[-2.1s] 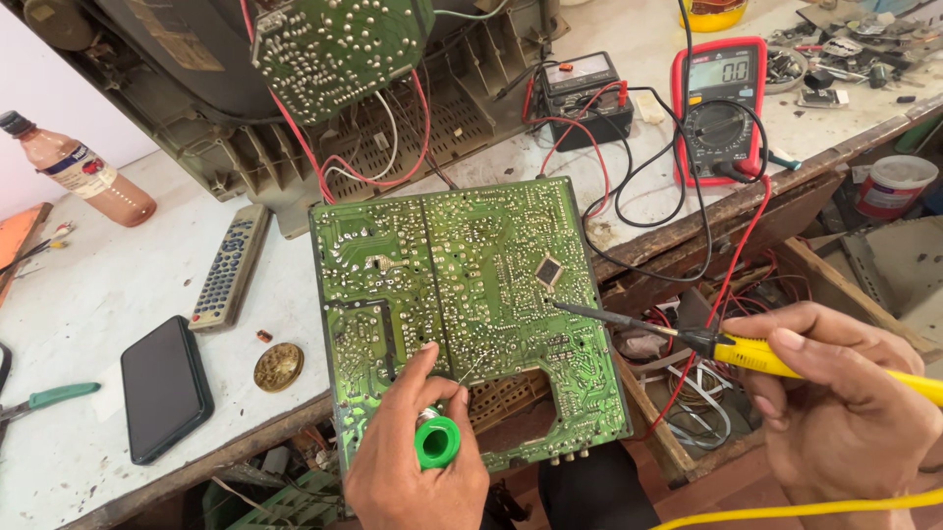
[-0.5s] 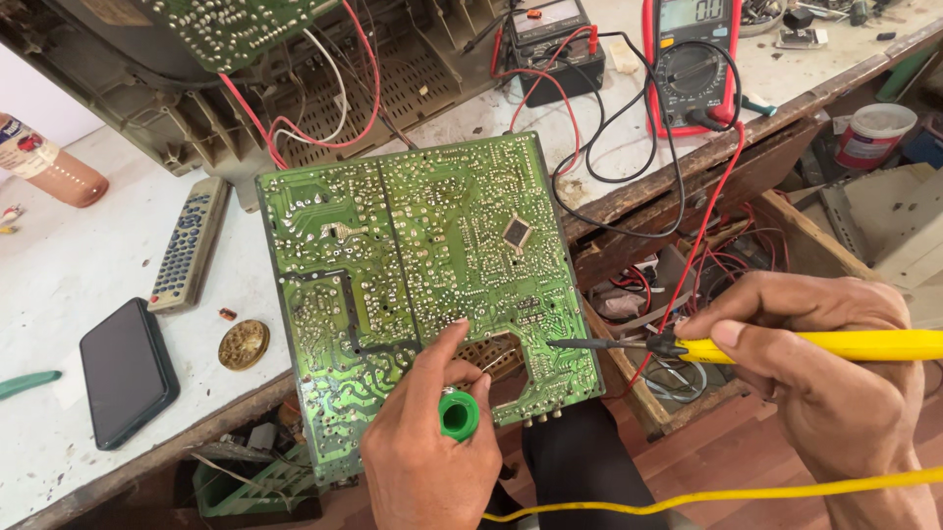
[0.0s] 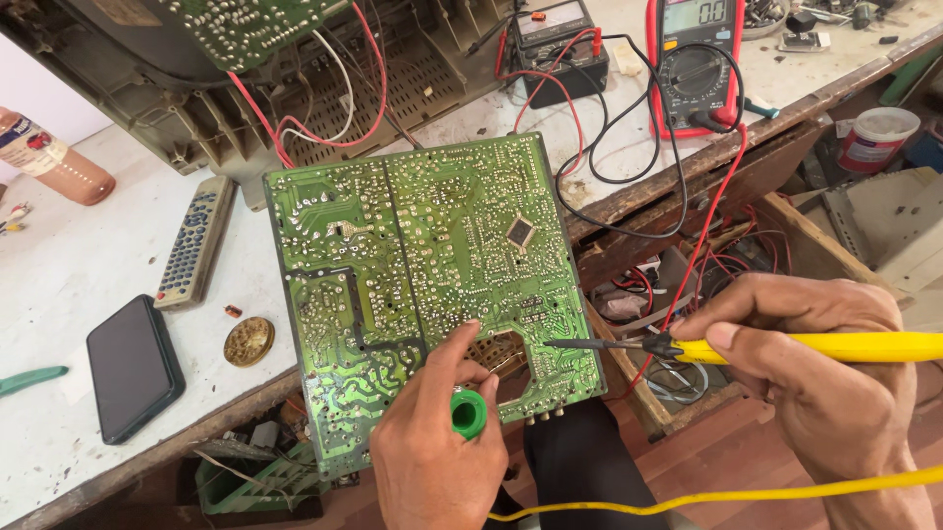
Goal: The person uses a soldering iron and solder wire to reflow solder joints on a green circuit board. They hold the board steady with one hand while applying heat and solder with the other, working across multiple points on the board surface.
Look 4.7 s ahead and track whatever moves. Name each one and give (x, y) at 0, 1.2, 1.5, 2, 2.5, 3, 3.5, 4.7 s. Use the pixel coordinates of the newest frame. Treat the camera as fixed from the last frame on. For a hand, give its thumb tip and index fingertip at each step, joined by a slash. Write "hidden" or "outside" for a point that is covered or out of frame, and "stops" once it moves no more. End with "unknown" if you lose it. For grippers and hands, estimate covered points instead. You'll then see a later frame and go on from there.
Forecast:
yellow soldering iron: (707, 350) (687, 345) (687, 345) (686, 345) (712, 340) (722, 333) (721, 333) (697, 331)
green solder wire spool: (466, 412) (472, 402) (474, 401) (474, 401) (471, 403) (470, 396) (470, 394) (493, 371)
left hand: (491, 386)/(469, 321) (493, 379)/(476, 315) (495, 378)/(477, 313) (494, 377)/(477, 313) (493, 375)/(475, 317) (491, 367)/(471, 309) (490, 366)/(470, 303) (510, 346)/(494, 285)
right hand: (729, 323)/(704, 330) (708, 323)/(681, 326) (706, 323)/(679, 326) (708, 322)/(681, 325) (735, 316)/(706, 316) (752, 313)/(712, 309) (751, 310)/(710, 309) (723, 311)/(694, 308)

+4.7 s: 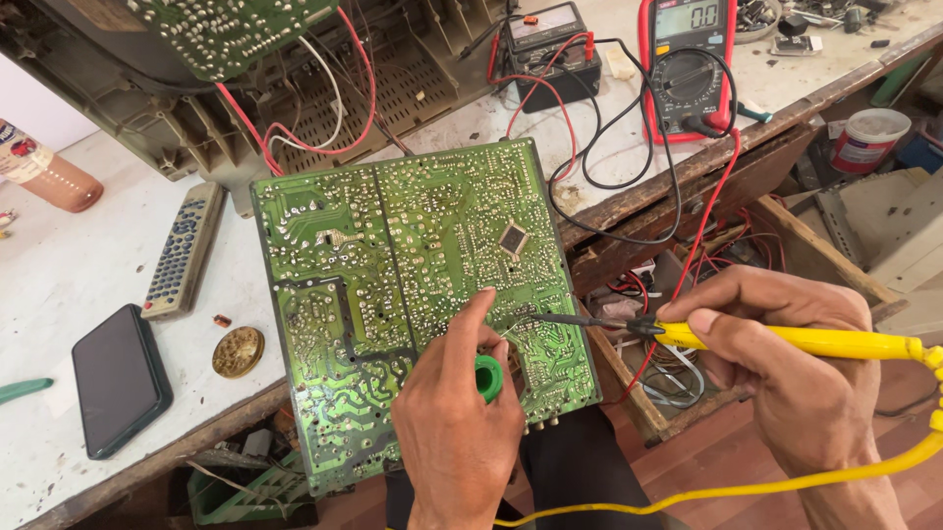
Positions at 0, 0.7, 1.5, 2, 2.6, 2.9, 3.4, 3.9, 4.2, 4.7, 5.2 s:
yellow soldering iron: (688, 336) (688, 336) (685, 337) (698, 332) (683, 333) (684, 335) (681, 337) (676, 341) (676, 341) (678, 341) (724, 329)
green solder wire spool: (485, 377) (485, 377) (489, 376) (474, 379) (477, 380) (479, 380) (479, 381) (478, 380) (481, 378) (475, 381) (439, 392)
left hand: (502, 352)/(485, 291) (502, 355)/(484, 290) (503, 350)/(486, 288) (490, 353)/(470, 293) (493, 354)/(473, 291) (493, 353)/(475, 291) (493, 353)/(474, 292) (493, 351)/(474, 291) (496, 352)/(476, 292) (492, 352)/(470, 290) (458, 349)/(437, 294)
right hand: (713, 316)/(685, 312) (714, 318)/(684, 317) (710, 319)/(682, 315) (723, 311)/(688, 314) (706, 313)/(676, 316) (708, 318)/(674, 318) (707, 317)/(669, 317) (701, 324)/(674, 320) (697, 324)/(670, 319) (699, 323)/(668, 320) (757, 306)/(714, 301)

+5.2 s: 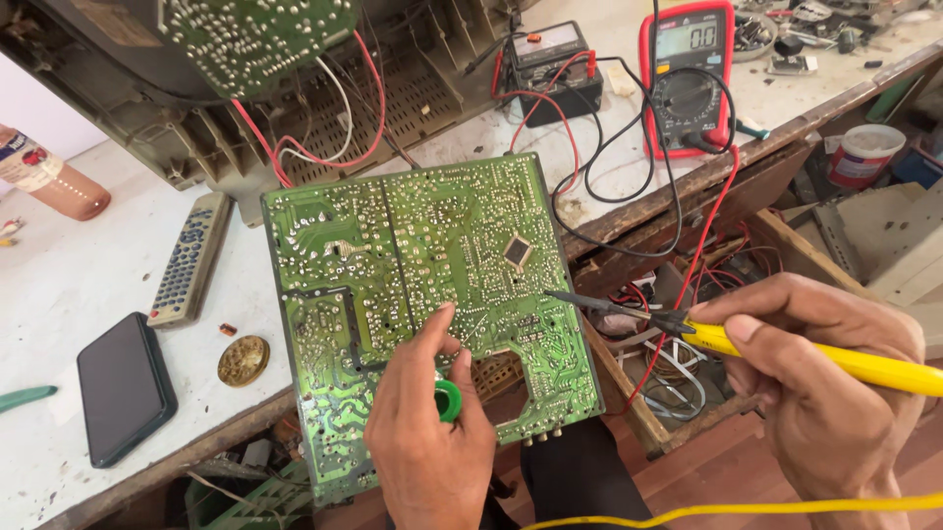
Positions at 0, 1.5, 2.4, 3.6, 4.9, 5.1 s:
yellow soldering iron: (723, 340) (737, 323) (631, 231) (590, 226) (570, 273) (566, 272)
green solder wire spool: (443, 400) (381, 430) (255, 238) (281, 210) (302, 212) (301, 213)
left hand: (462, 357)/(442, 304) (422, 381)/(395, 352) (316, 221)/(296, 193) (330, 205)/(314, 195) (333, 204)/(327, 193) (334, 205)/(328, 195)
right hand: (755, 318)/(713, 312) (772, 302)/(734, 292) (663, 212)/(622, 211) (620, 194)/(582, 207) (588, 260)/(569, 249) (584, 262)/(567, 249)

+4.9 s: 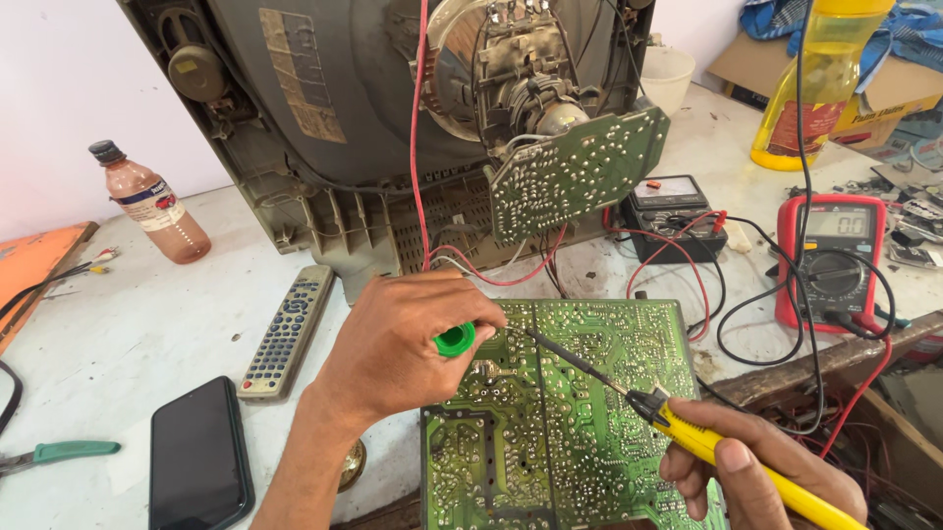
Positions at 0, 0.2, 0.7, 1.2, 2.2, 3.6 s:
yellow soldering iron: (698, 440) (695, 439) (687, 437) (679, 446) (675, 449) (667, 449)
right hand: (729, 436)/(692, 410) (726, 438)/(690, 409) (717, 433)/(681, 409) (701, 448)/(674, 420) (695, 455)/(671, 425) (681, 457)/(661, 425)

